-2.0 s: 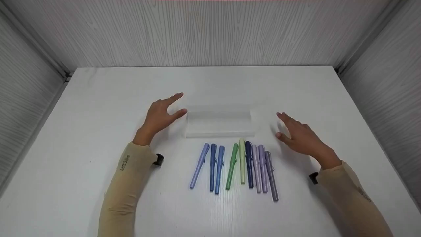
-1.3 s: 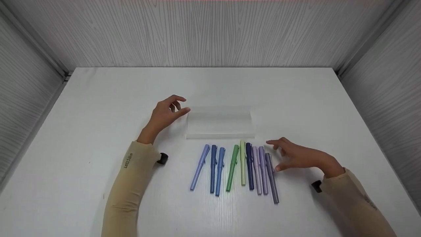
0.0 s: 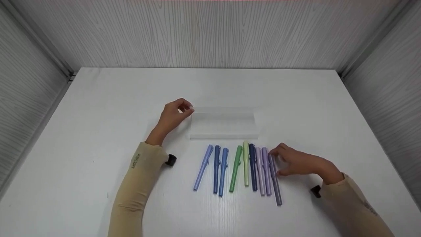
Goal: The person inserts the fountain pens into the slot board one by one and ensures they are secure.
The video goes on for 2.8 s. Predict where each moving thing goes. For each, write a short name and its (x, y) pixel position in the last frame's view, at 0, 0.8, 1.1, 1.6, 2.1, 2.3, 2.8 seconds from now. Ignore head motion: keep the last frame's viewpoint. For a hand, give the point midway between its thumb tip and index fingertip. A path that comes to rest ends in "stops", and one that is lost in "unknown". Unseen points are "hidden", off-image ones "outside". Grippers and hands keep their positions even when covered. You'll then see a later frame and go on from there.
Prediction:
dark purple fountain pen: (276, 180) (276, 178) (277, 178) (276, 175) (279, 167) (278, 163) (272, 152)
right hand: (270, 161) (273, 159) (273, 159) (271, 157) (274, 149) (275, 145) (272, 133)

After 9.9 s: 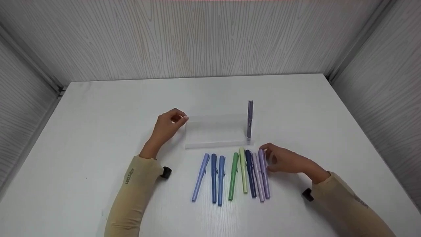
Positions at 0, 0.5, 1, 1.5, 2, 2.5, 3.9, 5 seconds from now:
lavender fountain pen: (264, 174) (265, 168) (262, 157) (257, 146) (248, 132) (246, 125) (245, 120) (244, 120)
right hand: (261, 156) (260, 149) (259, 139) (255, 128) (247, 115) (246, 108) (242, 106) (241, 108)

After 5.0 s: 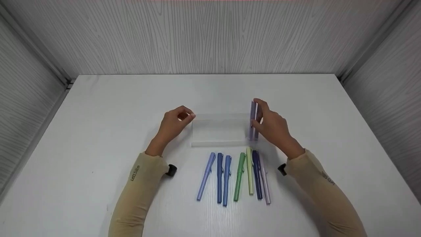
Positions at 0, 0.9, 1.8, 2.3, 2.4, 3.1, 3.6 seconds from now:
right hand: (250, 107) (253, 110) (258, 141) (259, 152) (259, 154) (257, 158) (259, 162)

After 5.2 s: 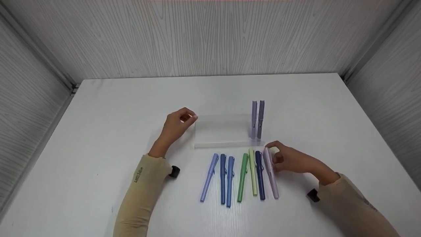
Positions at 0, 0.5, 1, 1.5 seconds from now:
pale lilac fountain pen: (272, 173) (272, 167) (272, 153) (263, 140)
right hand: (266, 155) (267, 147) (270, 136) (264, 122)

